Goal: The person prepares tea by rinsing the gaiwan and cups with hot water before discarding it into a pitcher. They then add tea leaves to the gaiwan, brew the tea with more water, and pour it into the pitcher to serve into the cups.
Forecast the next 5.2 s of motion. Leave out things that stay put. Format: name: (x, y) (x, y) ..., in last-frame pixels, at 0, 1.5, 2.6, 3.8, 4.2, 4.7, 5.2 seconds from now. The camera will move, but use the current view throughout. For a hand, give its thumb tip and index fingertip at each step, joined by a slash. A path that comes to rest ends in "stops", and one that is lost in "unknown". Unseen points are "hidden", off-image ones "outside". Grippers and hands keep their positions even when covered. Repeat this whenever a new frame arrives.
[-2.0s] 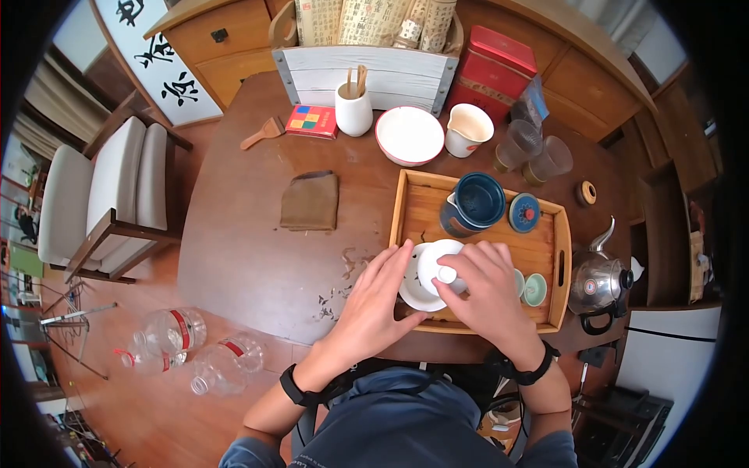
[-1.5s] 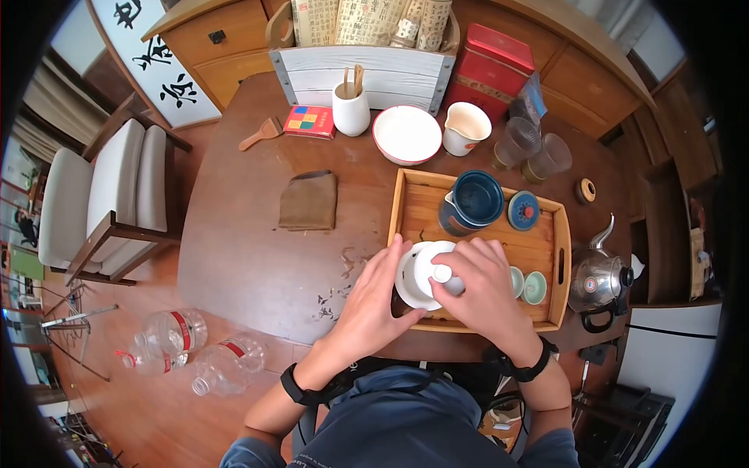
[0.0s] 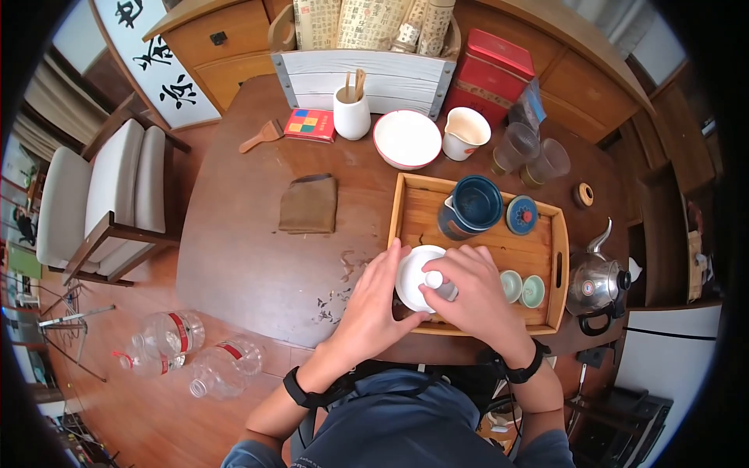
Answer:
left hand: (422, 315)/(395, 237) (426, 316)/(411, 233) (423, 317)/(398, 232) (424, 318)/(404, 238) (405, 299)/(396, 267) (432, 316)/(436, 308) (497, 330)/(502, 299)
right hand: (424, 290)/(431, 274) (430, 291)/(436, 276) (425, 291)/(430, 274) (426, 293)/(432, 266) (449, 301)/(456, 267) (509, 288)/(510, 273) (499, 298)/(507, 259)

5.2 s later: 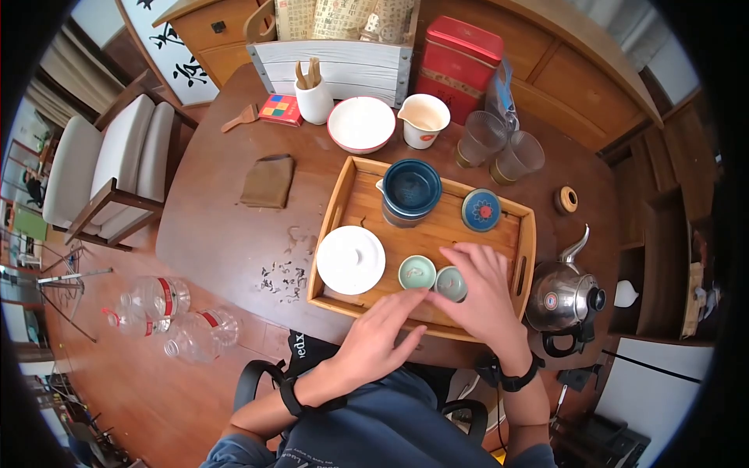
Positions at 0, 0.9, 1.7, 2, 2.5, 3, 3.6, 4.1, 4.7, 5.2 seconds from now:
dark blue tea strainer cup: (411, 186) (411, 186) (411, 186) (411, 186) (408, 185) (403, 181) (403, 170) (405, 171) (404, 173) (406, 148)
left hand: (421, 326)/(426, 292) (397, 305)/(403, 259) (419, 327)/(417, 270) (415, 329)/(415, 271) (387, 317)/(383, 257) (350, 243)/(356, 185) (355, 213)/(365, 154) (353, 213)/(365, 152) (350, 215)/(364, 154) (343, 201)/(361, 129)
right hand: (433, 293)/(445, 252) (418, 292)/(423, 247) (414, 294)/(416, 253) (432, 253)/(447, 200) (401, 217)/(401, 151) (403, 211)/(393, 141) (407, 208)/(391, 127) (410, 207)/(393, 121) (408, 209)/(392, 121) (409, 190)/(396, 89)

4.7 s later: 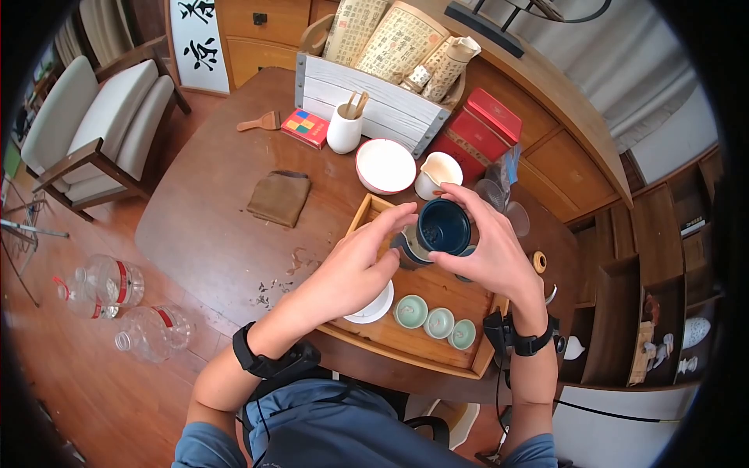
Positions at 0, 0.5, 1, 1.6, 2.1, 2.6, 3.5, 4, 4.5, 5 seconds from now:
dark blue tea strainer cup: (444, 228) (461, 212) (472, 208) (469, 224) (470, 244) (474, 268) (458, 268) stops
left hand: (391, 254)/(414, 204) (400, 243)/(429, 186) (410, 240)/(438, 182) (423, 251)/(448, 198) (431, 272)/(454, 229) (424, 301)/(449, 265) (395, 269)/(402, 225) (399, 267)/(405, 223) stops
right hand: (438, 257)/(443, 182) (453, 244)/(464, 162) (459, 241)/(474, 160) (459, 253)/(472, 180) (459, 266)/(473, 198) (464, 289)/(477, 234) (430, 283)/(447, 216) (416, 273)/(435, 204) (417, 270)/(434, 203) (413, 270)/(429, 204)

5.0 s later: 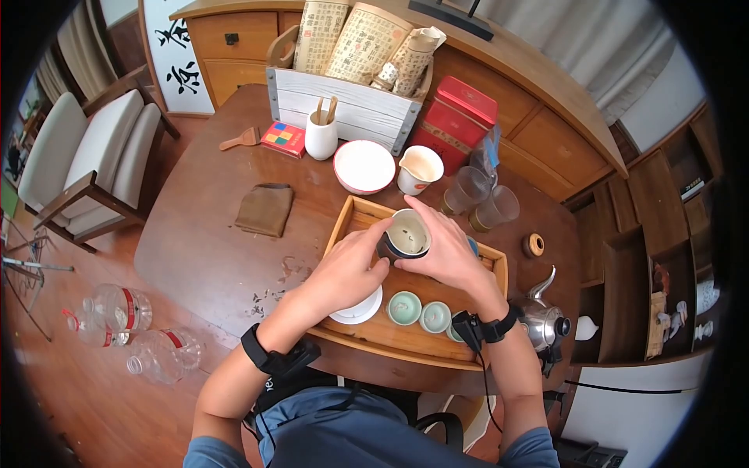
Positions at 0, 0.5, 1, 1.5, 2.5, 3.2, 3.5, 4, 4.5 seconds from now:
blue spouted pitcher with cream interior: (405, 236) (442, 233) (461, 312) (459, 332) (451, 333) (454, 333) (457, 333) (470, 337) (471, 338)
left hand: (383, 263)/(390, 219) (411, 281)/(402, 212) (439, 348)/(437, 284) (428, 367)/(430, 314) (420, 370)/(424, 325) (419, 372)/(427, 330) (419, 370)/(429, 326) (424, 372)/(440, 332) (433, 374)/(446, 331)
right hand: (400, 265)/(408, 198) (427, 268)/(446, 181) (431, 350)/(476, 273) (431, 365)/(472, 305) (431, 364)/(462, 312) (434, 367)/(464, 311) (435, 368)/(466, 311) (446, 371)/(480, 314) (450, 370)/(483, 317)

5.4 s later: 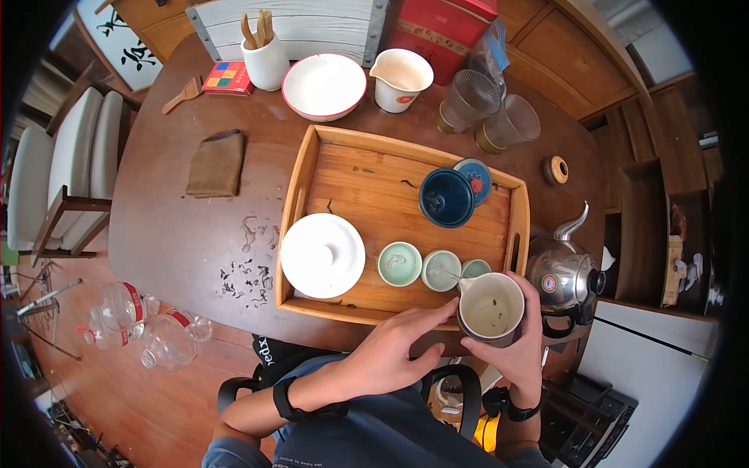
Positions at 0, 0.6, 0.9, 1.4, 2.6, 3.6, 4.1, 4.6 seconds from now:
blue spouted pitcher with cream interior: (490, 308) (487, 308) (486, 309) (487, 314) (470, 291) (465, 237) (430, 174) (361, 159)
left hand: (441, 350)/(456, 296) (437, 347)/(456, 297) (436, 348)/(455, 299) (433, 355)/(453, 301) (408, 347)/(424, 277) (381, 299)/(409, 227) (333, 210)/(361, 152) (299, 189)/(315, 149)
right hand: (462, 344)/(506, 274) (461, 343)/(504, 275) (460, 345)/(503, 277) (456, 351)/(505, 280) (432, 340)/(492, 237) (427, 297)/(487, 177) (404, 238)/(454, 107) (351, 205)/(370, 107)

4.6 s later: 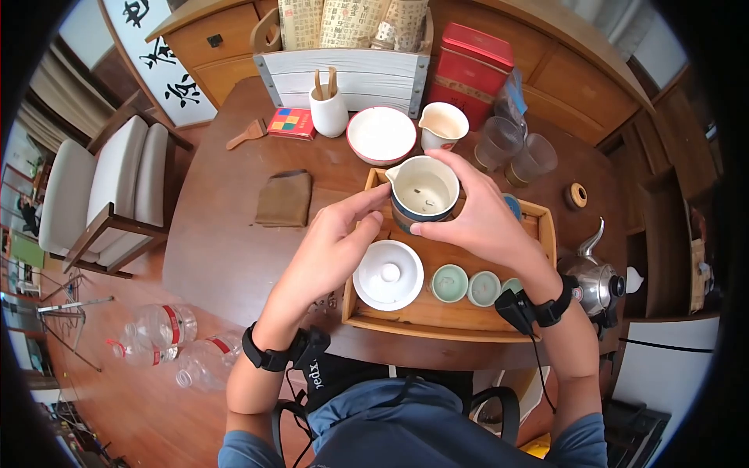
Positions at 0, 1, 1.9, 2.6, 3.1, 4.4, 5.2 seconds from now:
dark blue tea strainer cup: (484, 217) (484, 217) (484, 217) (484, 217) (479, 228) (396, 194) (399, 193)
blue spouted pitcher with cream interior: (423, 193) (395, 197) (384, 207) stops
left hand: (377, 215)/(385, 186) (362, 227)/(364, 191) (367, 232)/(364, 193) (369, 233)/(363, 194) (369, 232)/(363, 193) (373, 237)/(362, 194) (374, 238)/(364, 195)
right hand: (417, 228)/(427, 153) (415, 230)/(400, 157) (512, 228)/(510, 208) (508, 227)/(502, 203) (478, 251)/(476, 194) (396, 224)/(386, 152) (504, 224)/(513, 213)

